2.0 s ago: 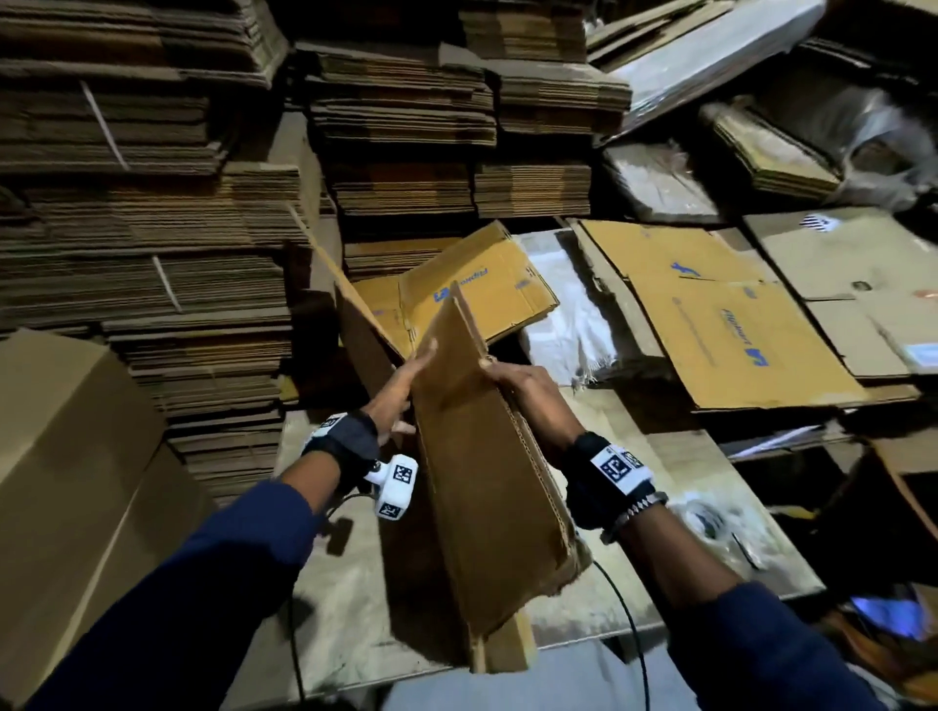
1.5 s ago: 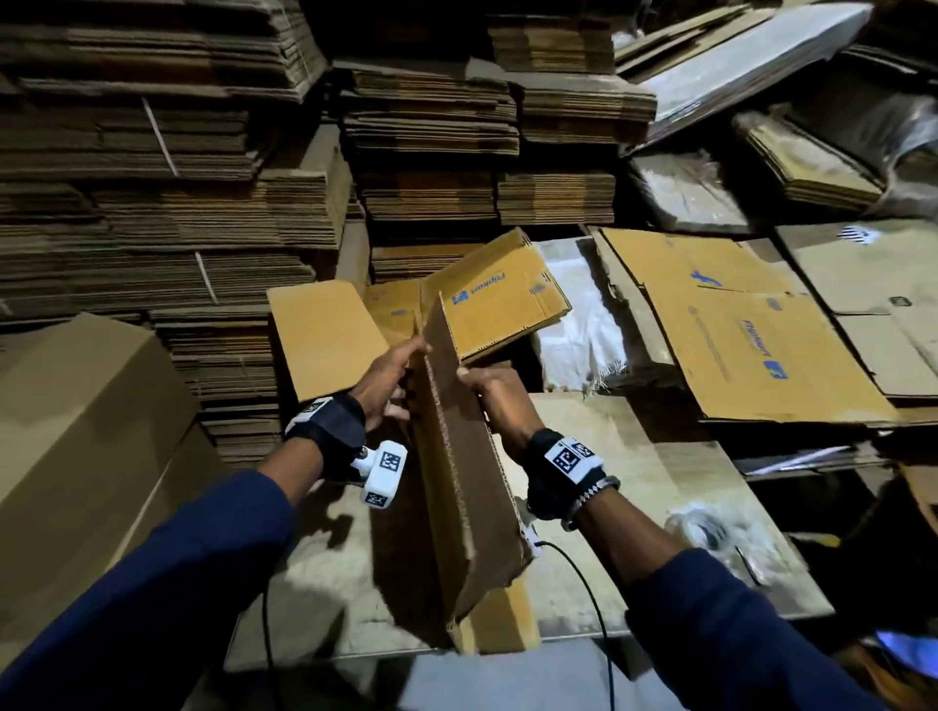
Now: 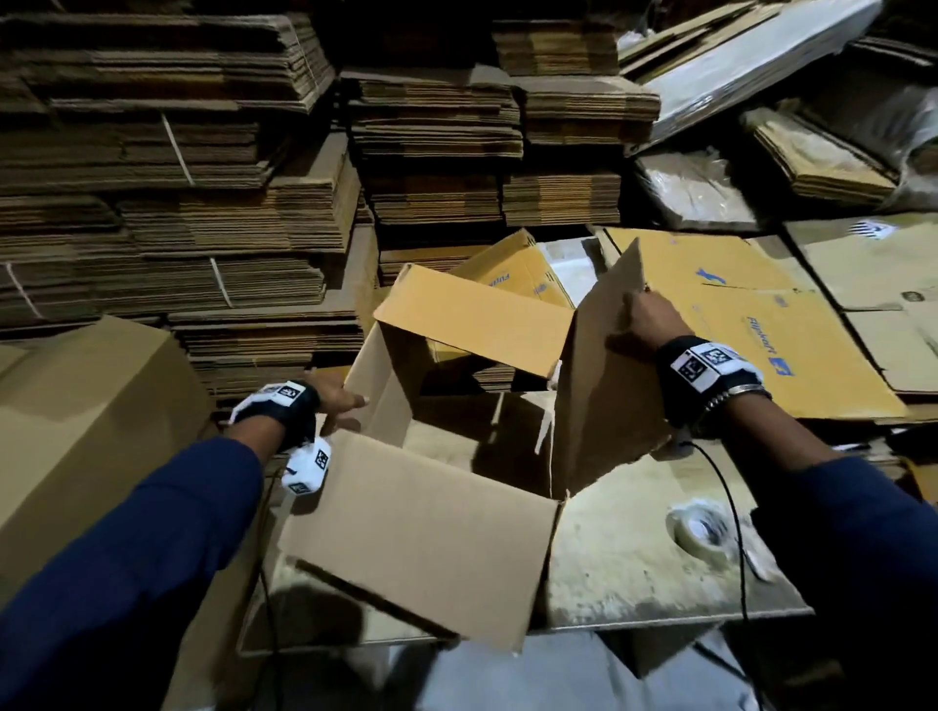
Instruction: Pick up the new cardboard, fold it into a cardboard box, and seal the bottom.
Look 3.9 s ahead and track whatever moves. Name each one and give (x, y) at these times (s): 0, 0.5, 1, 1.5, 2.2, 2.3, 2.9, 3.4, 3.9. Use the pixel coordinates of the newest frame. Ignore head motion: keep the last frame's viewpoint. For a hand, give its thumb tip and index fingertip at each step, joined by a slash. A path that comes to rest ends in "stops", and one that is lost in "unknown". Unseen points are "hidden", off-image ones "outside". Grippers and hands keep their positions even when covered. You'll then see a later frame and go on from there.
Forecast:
brown cardboard box: (469, 432) (470, 435) (455, 476) (454, 484) (462, 473) (457, 470) (457, 456) (439, 456) (433, 454)
left hand: (367, 398)/(351, 399) (353, 416)/(345, 387) (327, 494)/(305, 465) (317, 490)/(310, 447) (296, 435)/(318, 469) (327, 442)/(319, 441) (383, 477)/(336, 436) (291, 473)/(281, 489) (201, 502)/(206, 516)
right hand: (608, 339)/(628, 316) (616, 336)/(625, 303) (590, 357)/(572, 309) (629, 537)/(568, 444) (572, 453)/(588, 409) (561, 461)/(591, 411) (695, 378)/(719, 401) (504, 449)/(550, 415) (501, 448)/(555, 414)

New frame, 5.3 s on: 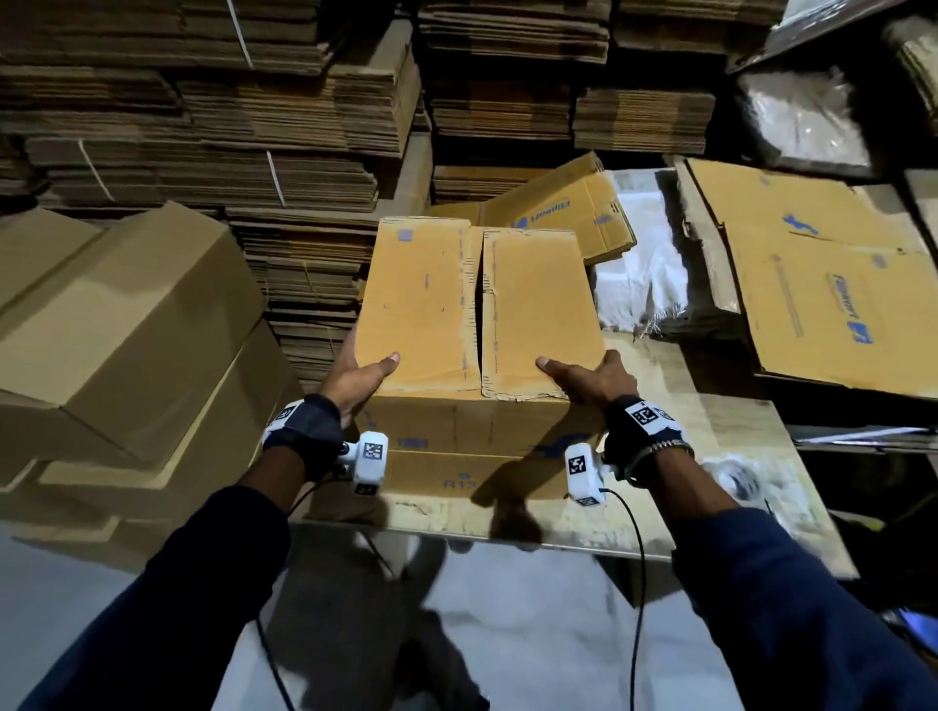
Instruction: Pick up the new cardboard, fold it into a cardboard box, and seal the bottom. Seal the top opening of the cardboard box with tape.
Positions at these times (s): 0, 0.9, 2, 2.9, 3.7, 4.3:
brown cardboard box: (478, 352) (521, 379) (475, 368) (473, 356) (507, 427) (521, 414)
left hand: (395, 358)/(375, 329) (444, 432)/(420, 389) (396, 368)/(343, 340) (476, 317)/(425, 285) (530, 415)/(498, 371) (544, 397)/(524, 356)
right hand: (544, 357)/(605, 362) (589, 387)/(649, 382) (537, 371)/(598, 368) (533, 331)/(584, 333) (573, 421)/(601, 379) (592, 415)/(617, 383)

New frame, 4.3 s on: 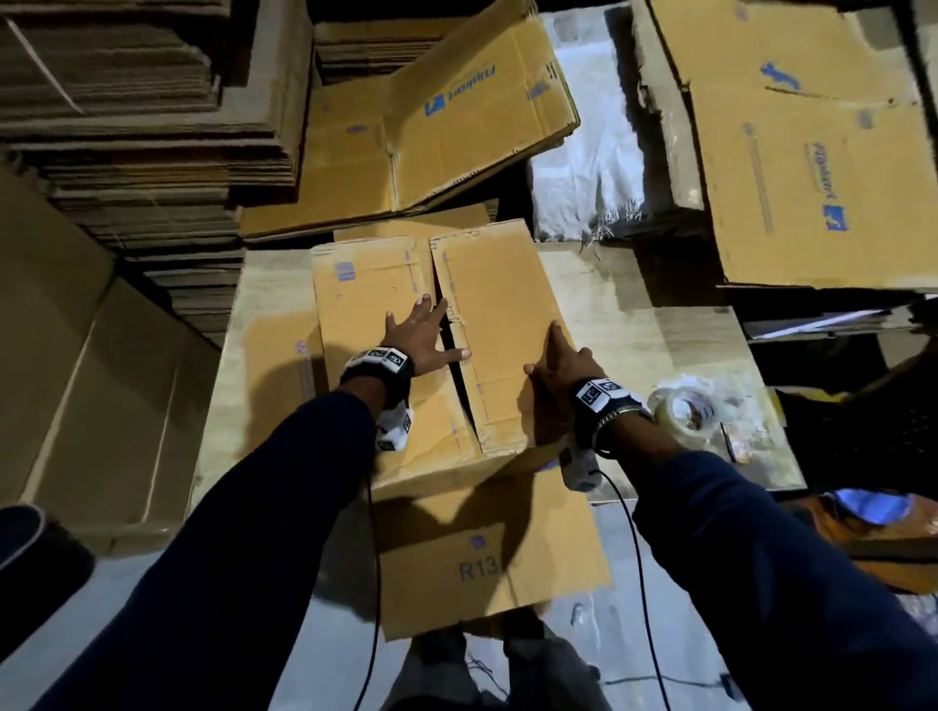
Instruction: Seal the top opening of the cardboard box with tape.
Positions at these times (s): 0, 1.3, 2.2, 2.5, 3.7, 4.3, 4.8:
clear tape roll: (684, 412) (695, 404) (503, 303) (444, 338) (429, 292) (439, 289) (430, 283)
left hand: (470, 352)/(443, 300) (685, 445)/(696, 420) (513, 305)/(499, 311) (441, 326)/(436, 333) (431, 260)/(418, 298) (442, 273)/(451, 286) (426, 258)/(429, 279)
right hand: (529, 366)/(557, 321) (699, 440)/(701, 446) (513, 286)/(508, 272) (439, 306)/(441, 303) (408, 224)/(416, 227) (416, 234)/(430, 234) (416, 211)/(417, 223)

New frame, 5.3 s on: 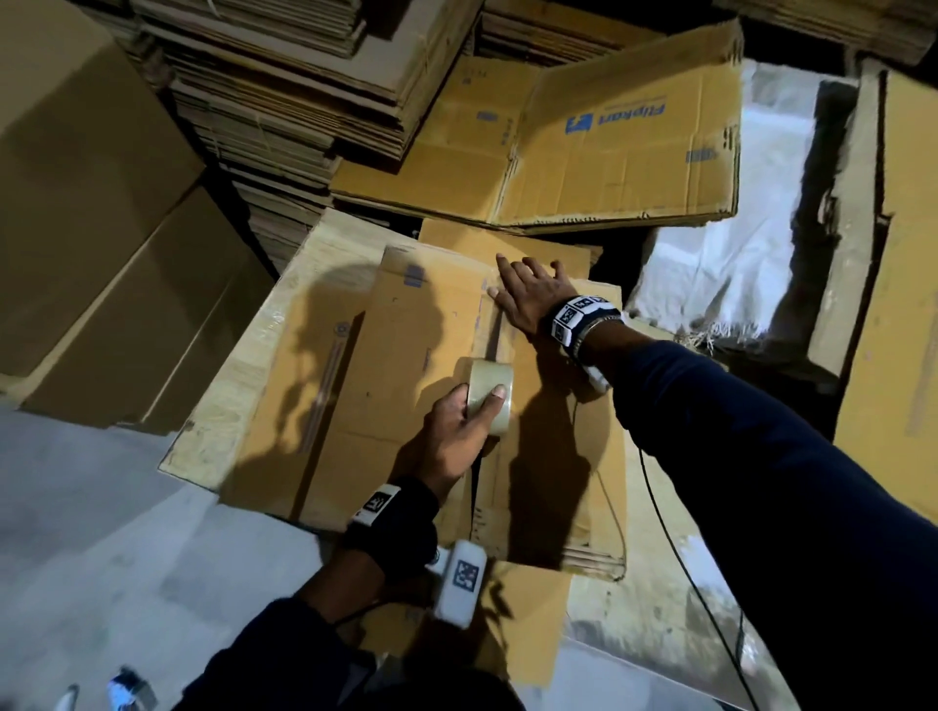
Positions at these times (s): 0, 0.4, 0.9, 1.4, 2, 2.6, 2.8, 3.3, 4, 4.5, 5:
clear tape roll: (490, 396) (496, 334) (473, 367) (452, 451) (450, 506) (450, 541) (444, 557) (456, 547) (422, 661) (442, 625) (444, 599)
left hand: (503, 385)/(500, 399) (515, 341)/(518, 340) (482, 381)/(490, 372) (457, 458)/(465, 463) (456, 514)/(463, 510) (454, 556)/(460, 548) (454, 558)/(458, 562) (464, 557)/(472, 533) (428, 629)/(441, 658) (443, 596)/(447, 592) (445, 582)/(447, 575)
right hand: (493, 290)/(503, 258) (476, 287)/(489, 252) (474, 295)/(492, 257) (466, 317)/(489, 272) (455, 366)/(479, 331) (465, 425)/(482, 383) (461, 421)/(482, 377) (445, 440)/(466, 391) (451, 438)/(470, 393) (447, 476)/(464, 422) (441, 570)/(454, 494)

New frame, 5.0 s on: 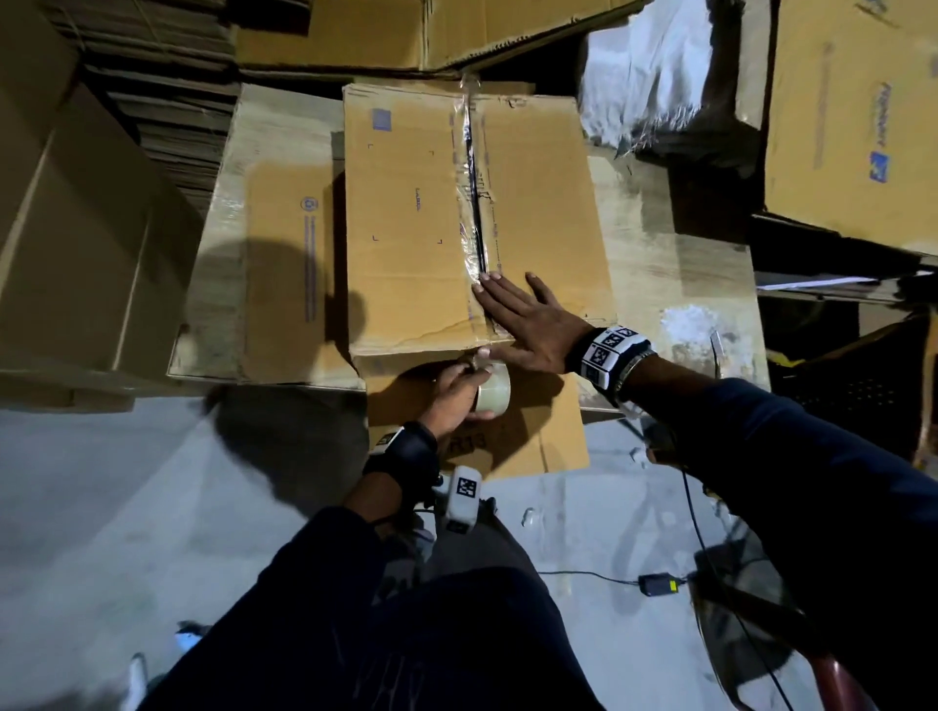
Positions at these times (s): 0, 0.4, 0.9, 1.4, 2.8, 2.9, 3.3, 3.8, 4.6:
clear tape roll: (491, 387) (491, 387) (491, 393) (502, 390) (494, 412) (493, 411) (477, 422) (444, 419) (429, 428)
small knife with wrapped handle: (717, 353) (717, 353) (717, 353) hidden (514, 365) (512, 364) (539, 357) (498, 309) (513, 298)
left hand: (489, 370)/(486, 372) (487, 354)/(485, 366) (490, 374)/(469, 368) (492, 363)/(486, 366) (489, 373)/(491, 374) (488, 372)/(487, 371) (475, 385)/(476, 386) (445, 329)/(432, 368) (446, 345)/(441, 383)
right hand: (487, 349)/(479, 286) (484, 347)/(480, 287) (495, 364)/(502, 290) (699, 376)/(725, 343) (523, 368)/(506, 356) (525, 369)/(505, 355) (555, 379)/(546, 365) (476, 361)/(509, 296) (506, 339)/(518, 284)

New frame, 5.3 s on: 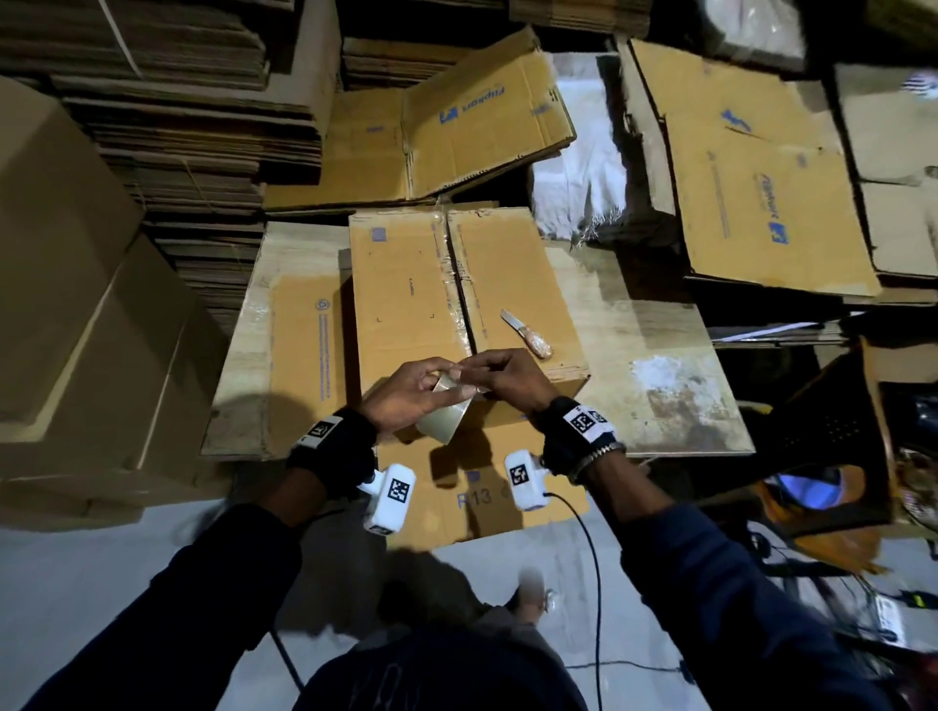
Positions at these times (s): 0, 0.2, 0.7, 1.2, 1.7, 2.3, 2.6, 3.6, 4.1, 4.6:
clear tape roll: (446, 410) (457, 412) (443, 401) (345, 395) (326, 419) (341, 423) (345, 421) (353, 429) stops
left hand: (467, 393)/(464, 381) (480, 402)/(478, 381) (481, 396)/(444, 403) (379, 401)/(316, 404) (361, 400)/(307, 427) (358, 407)/(349, 416) (359, 401)/(349, 412) (361, 447)/(362, 416) (357, 439)/(367, 411) (369, 408)/(356, 410)
right hand: (455, 374)/(459, 376) (470, 379)/(476, 376) (544, 374)/(559, 354) (594, 361)/(621, 353) (593, 363)/(624, 361) (597, 380)/(607, 373) (446, 343)/(453, 341) (546, 376)/(576, 340) (583, 328)/(608, 324) (539, 331)/(543, 320)

